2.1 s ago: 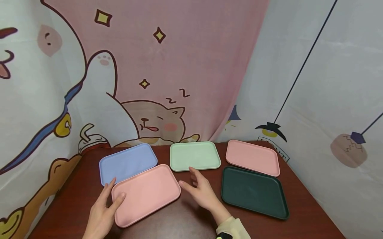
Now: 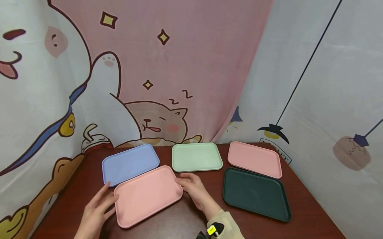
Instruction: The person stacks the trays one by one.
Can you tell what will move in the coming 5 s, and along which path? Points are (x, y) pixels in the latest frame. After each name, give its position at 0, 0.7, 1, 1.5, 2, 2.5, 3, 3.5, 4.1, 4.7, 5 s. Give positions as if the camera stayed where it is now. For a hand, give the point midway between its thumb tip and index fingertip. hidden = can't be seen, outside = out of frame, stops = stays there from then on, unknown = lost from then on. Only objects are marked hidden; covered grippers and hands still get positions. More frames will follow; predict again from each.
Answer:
pink plastic tray: (148, 196) (147, 196) (147, 196) (146, 196) (145, 197) (147, 198) (151, 197) (159, 196) (166, 194) (175, 193) (180, 194)
left hand: (117, 188) (115, 191) (114, 191) (112, 194) (115, 197) (118, 197) (121, 196) (127, 194) (134, 190) (144, 187) (148, 188)
right hand: (182, 178) (182, 178) (183, 179) (183, 183) (181, 186) (183, 185) (188, 185) (196, 186) (204, 186) (213, 186) (217, 188)

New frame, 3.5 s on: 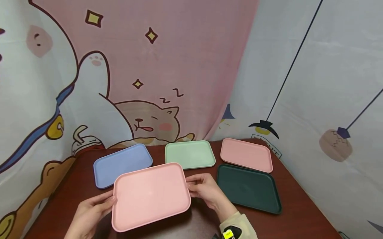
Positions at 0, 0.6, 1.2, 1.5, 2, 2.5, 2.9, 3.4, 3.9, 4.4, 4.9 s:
pink plastic tray: (151, 196) (159, 193) (168, 191) (173, 193) (177, 194) (182, 196) (184, 199) stops
left hand: (120, 195) (127, 190) (136, 188) (141, 188) (146, 189) (152, 192) (155, 194) (157, 196) (156, 196) (156, 196) (153, 195)
right hand: (188, 184) (196, 183) (205, 183) (209, 185) (213, 187) (218, 191) stops

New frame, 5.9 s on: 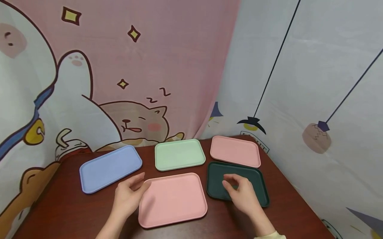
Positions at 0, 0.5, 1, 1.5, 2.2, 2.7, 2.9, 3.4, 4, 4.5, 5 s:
dark green plastic tray: (238, 184) (238, 184) (238, 184) (238, 184) (238, 184) (238, 184) (238, 184) (237, 183) (238, 181) (233, 178) (224, 176)
left hand: (151, 177) (164, 170) (175, 164) (187, 162) (206, 163) (213, 165) (215, 166) (212, 167) (211, 168) (204, 167) (194, 165)
right hand: (228, 179) (241, 175) (254, 174) (268, 176) (273, 180) (272, 181) (271, 182) (272, 182) (273, 182) (267, 179) (259, 176)

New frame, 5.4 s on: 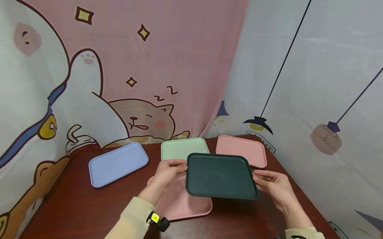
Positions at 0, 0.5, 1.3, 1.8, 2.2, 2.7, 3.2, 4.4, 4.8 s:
dark green plastic tray: (220, 175) (210, 176) (194, 181) (185, 185) (181, 189) (180, 193) stops
left hand: (190, 165) (179, 166) (162, 174) (154, 179) (151, 183) (150, 187) stops
right hand: (257, 174) (247, 173) (231, 175) (221, 179) (217, 182) (214, 185) stops

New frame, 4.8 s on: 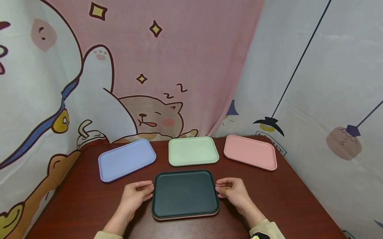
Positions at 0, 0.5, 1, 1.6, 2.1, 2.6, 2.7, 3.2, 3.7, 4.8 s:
left hand: (156, 185) (156, 173) (160, 162) (166, 156) (170, 153) (170, 154) (171, 154) (172, 155) (172, 153) (166, 156)
right hand: (220, 186) (225, 176) (229, 165) (228, 157) (224, 152) (221, 150) (221, 150) (221, 150) (222, 149) (220, 152)

